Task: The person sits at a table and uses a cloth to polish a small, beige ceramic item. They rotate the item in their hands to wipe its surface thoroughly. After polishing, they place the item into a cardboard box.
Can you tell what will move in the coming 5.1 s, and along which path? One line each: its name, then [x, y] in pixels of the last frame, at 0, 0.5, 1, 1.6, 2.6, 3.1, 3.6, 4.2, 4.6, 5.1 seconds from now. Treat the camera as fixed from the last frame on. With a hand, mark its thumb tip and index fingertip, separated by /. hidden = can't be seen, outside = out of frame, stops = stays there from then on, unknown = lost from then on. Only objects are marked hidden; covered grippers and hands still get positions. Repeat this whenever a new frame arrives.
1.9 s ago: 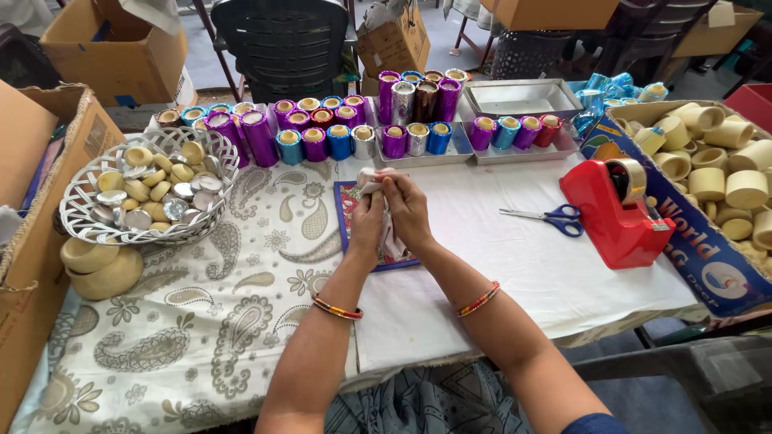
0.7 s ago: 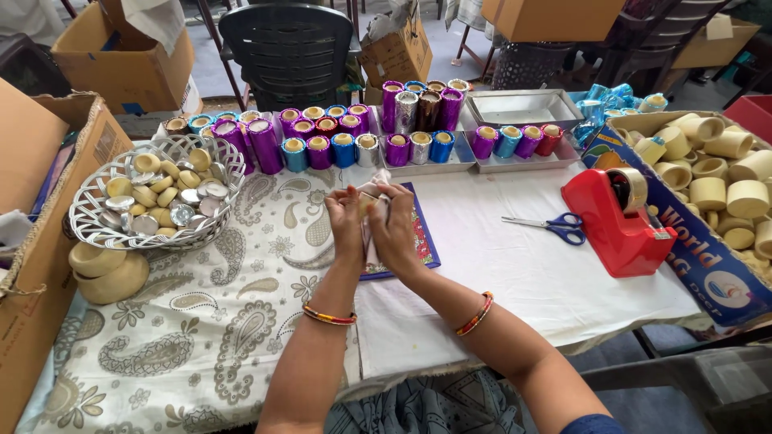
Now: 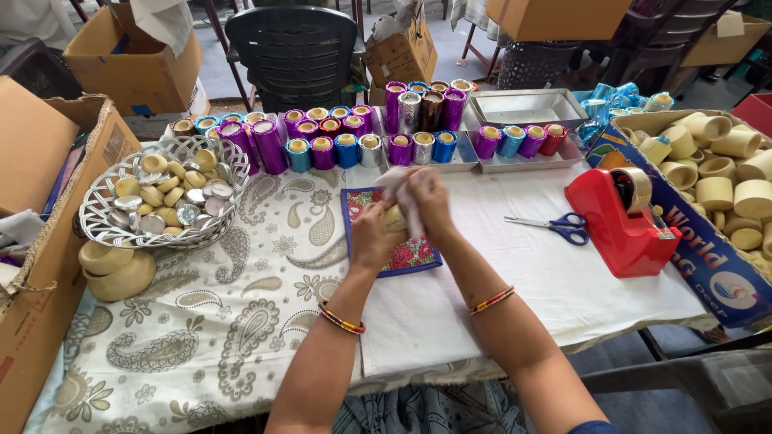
white polishing cloth: [403, 193] [401, 192] [401, 198] [381, 187] [376, 205] [376, 202] [373, 206] [396, 201] stops
left hand: [410, 228]/[394, 201] [419, 230]/[406, 199] [411, 228]/[400, 201] [388, 223]/[376, 201] [379, 212]/[372, 202] [371, 205]/[364, 196] [373, 208]/[366, 201] [404, 231]/[391, 201] [387, 215]/[377, 198] [399, 222]/[385, 197]
right hand: [411, 176]/[407, 174] [406, 177]/[401, 172] [405, 191]/[402, 178] [388, 197]/[380, 184] [384, 203]/[378, 189] [373, 208]/[370, 195] [374, 210]/[371, 196] [397, 195]/[394, 183] [386, 196]/[381, 186] [392, 192]/[389, 179]

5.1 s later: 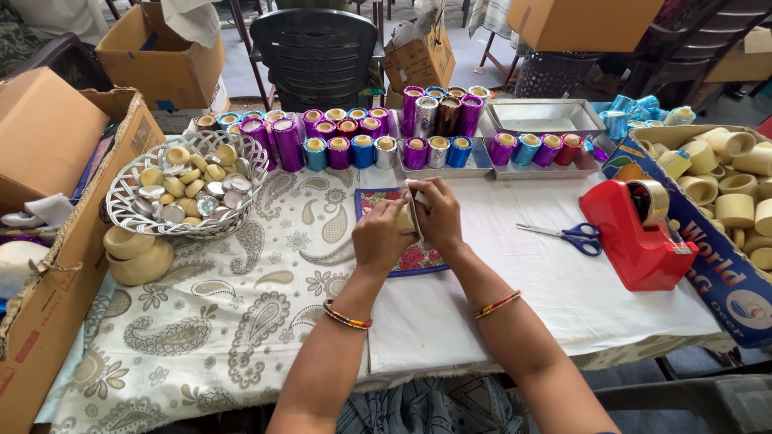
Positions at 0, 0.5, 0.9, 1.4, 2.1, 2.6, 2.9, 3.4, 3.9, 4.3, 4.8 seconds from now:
small beige cylindrical cup: [405, 219] [407, 221] [404, 223] [404, 221] [386, 215] [394, 218] [390, 213] [383, 205] [376, 196] [406, 207] [393, 206]
white polishing cloth: [411, 203] [415, 202] [410, 197] [412, 198] [393, 208] [403, 204] [390, 204] [388, 201] [393, 221] [416, 189] [413, 219]
left hand: [414, 227]/[402, 201] [418, 232]/[407, 202] [416, 233]/[404, 203] [416, 234]/[404, 202] [391, 212]/[383, 200] [409, 224]/[392, 199] [388, 211]/[380, 201] [385, 210]/[382, 206] [384, 195]/[368, 186] [414, 205]/[400, 190] [397, 201]/[384, 190]
right hand: [409, 196]/[407, 183] [415, 195]/[415, 181] [409, 198]/[407, 187] [411, 197]/[411, 184] [389, 212]/[386, 199] [398, 206]/[396, 193] [393, 214]/[388, 200] [391, 213]/[387, 201] [401, 206]/[400, 191] [424, 190]/[424, 179] [408, 193]/[406, 188]

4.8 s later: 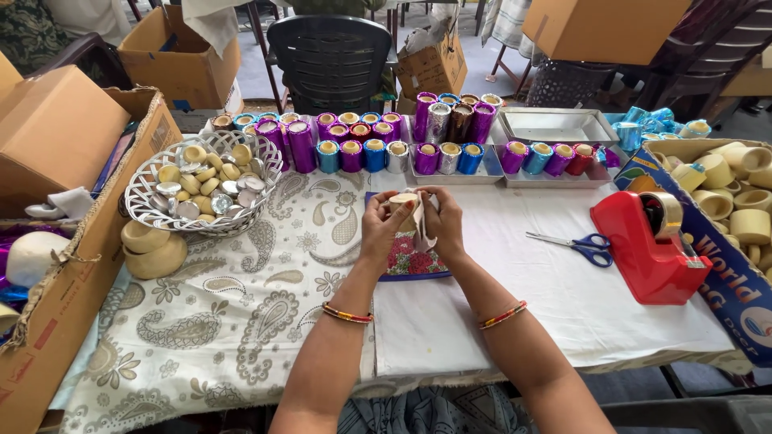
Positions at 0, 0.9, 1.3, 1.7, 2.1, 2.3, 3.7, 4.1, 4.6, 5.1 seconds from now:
small beige cylindrical cup: [404, 209] [384, 210] [384, 209] [385, 209] [388, 209] hidden [382, 210] stops
white polishing cloth: [423, 222] [394, 214] [391, 207] [400, 194] [392, 188] [377, 197] [400, 196] [391, 216] [390, 208] [392, 216]
left hand: [408, 203]/[395, 192] [381, 190]/[380, 194] [381, 196]/[385, 197] [378, 191]/[382, 195] [384, 195]/[385, 192] [362, 197]/[368, 194] [375, 192]/[374, 193] [370, 191]/[374, 198] stops
right hand: [419, 196]/[417, 191] [393, 219]/[389, 197] [384, 226]/[379, 206] [398, 212]/[398, 190] [401, 207]/[406, 186] [379, 231]/[369, 203] [407, 203]/[408, 181] [390, 214]/[390, 192] [397, 218]/[387, 197] [391, 213]/[388, 197]

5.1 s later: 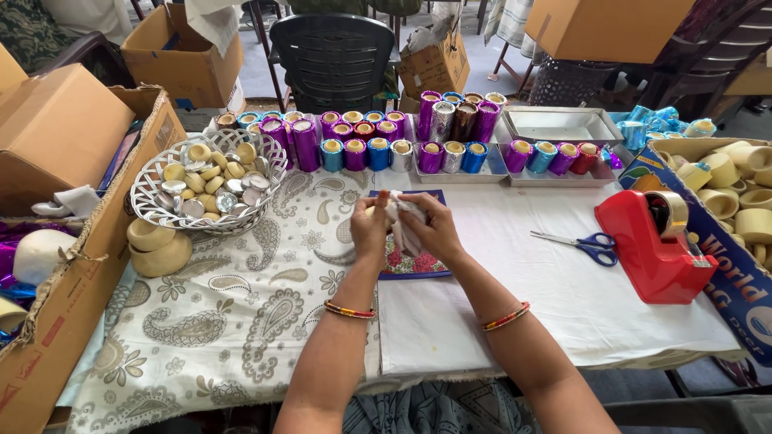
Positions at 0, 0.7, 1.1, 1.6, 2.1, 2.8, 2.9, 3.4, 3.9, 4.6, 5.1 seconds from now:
small beige cylindrical cup: [385, 213] [406, 214] [394, 209] [390, 201] [388, 204] [401, 207] [414, 210] [409, 211] [401, 205] [385, 201] [384, 202]
white polishing cloth: [401, 217] [420, 208] [414, 210] [410, 215] [412, 208] [420, 213] [430, 207] [426, 209] [420, 213] [407, 215] [406, 215]
left hand: [383, 192]/[383, 203] [419, 207]/[403, 200] [400, 198]/[393, 197] [393, 196]/[382, 192] [405, 202]/[380, 206] [415, 206]/[388, 201] [427, 212]/[402, 189] [424, 214]/[401, 197] [417, 212]/[391, 187] [403, 207]/[374, 186] [401, 205]/[373, 190]
right hand: [399, 214]/[397, 198] [419, 205]/[416, 187] [414, 203]/[411, 186] [414, 209]/[406, 192] [411, 208]/[409, 186] [418, 214]/[410, 195] [420, 209]/[417, 190] [421, 211]/[414, 190] [420, 208]/[414, 191] [415, 214]/[404, 194] [417, 215]/[407, 197]

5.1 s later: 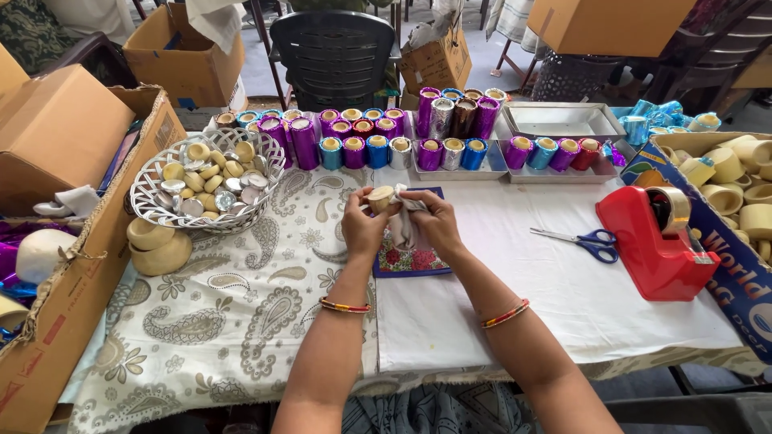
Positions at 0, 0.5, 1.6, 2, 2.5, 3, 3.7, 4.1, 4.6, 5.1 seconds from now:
small beige cylindrical cup: [381, 200] [374, 202] [385, 218] hidden hidden hidden [394, 217] [383, 217] stops
white polishing cloth: [404, 213] [394, 220] [395, 190] [379, 200] [381, 197] [379, 199] [408, 186] [393, 194] [402, 191] [402, 188]
left hand: [398, 203]/[371, 189] [384, 189]/[368, 184] [377, 192]/[380, 195] [362, 194]/[367, 191] [363, 189]/[374, 193] [360, 190]/[371, 195] [385, 198]/[389, 197] [372, 196]/[379, 194] [381, 196]/[388, 191] [370, 189]/[385, 192]
right hand: [415, 213]/[404, 195] [401, 217]/[392, 200] [388, 226]/[382, 207] [377, 235]/[366, 222] [387, 230]/[373, 217] [387, 230]/[368, 221] [402, 213]/[395, 197] [388, 222]/[381, 207] [393, 222]/[386, 205] [393, 218]/[388, 203]

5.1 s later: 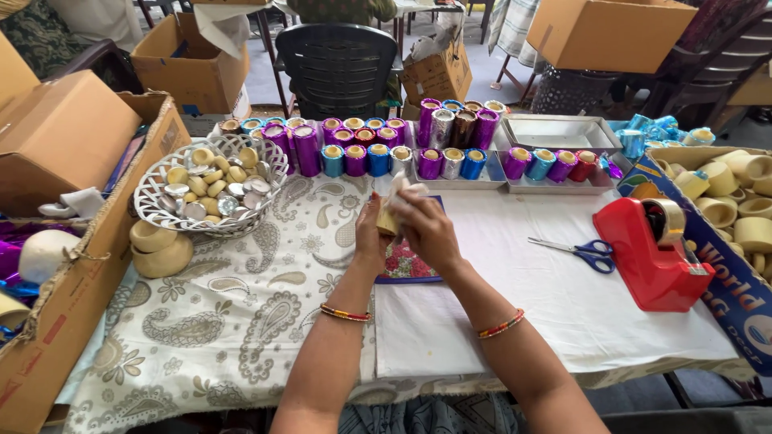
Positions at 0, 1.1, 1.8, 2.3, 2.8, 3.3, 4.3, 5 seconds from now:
small beige cylindrical cup: [386, 219] [359, 214] [388, 212] [392, 215] [395, 212] [396, 211] [399, 210] [402, 204]
white polishing cloth: [403, 194] [380, 187] [398, 200] [404, 198] [407, 187] [397, 194] [409, 188] [416, 205]
left hand: [372, 195]/[386, 199] [353, 187]/[356, 189] [376, 191]/[381, 198] [381, 191]/[384, 197] [386, 191]/[386, 195] [380, 189]/[384, 194] [394, 192]/[391, 189] [398, 189]/[399, 189]
right hand: [394, 224]/[389, 209] [372, 209]/[367, 191] [406, 215]/[394, 197] [412, 214]/[398, 195] [410, 210]/[399, 192] [403, 216]/[391, 203] [414, 210]/[404, 189] [427, 208]/[411, 189]

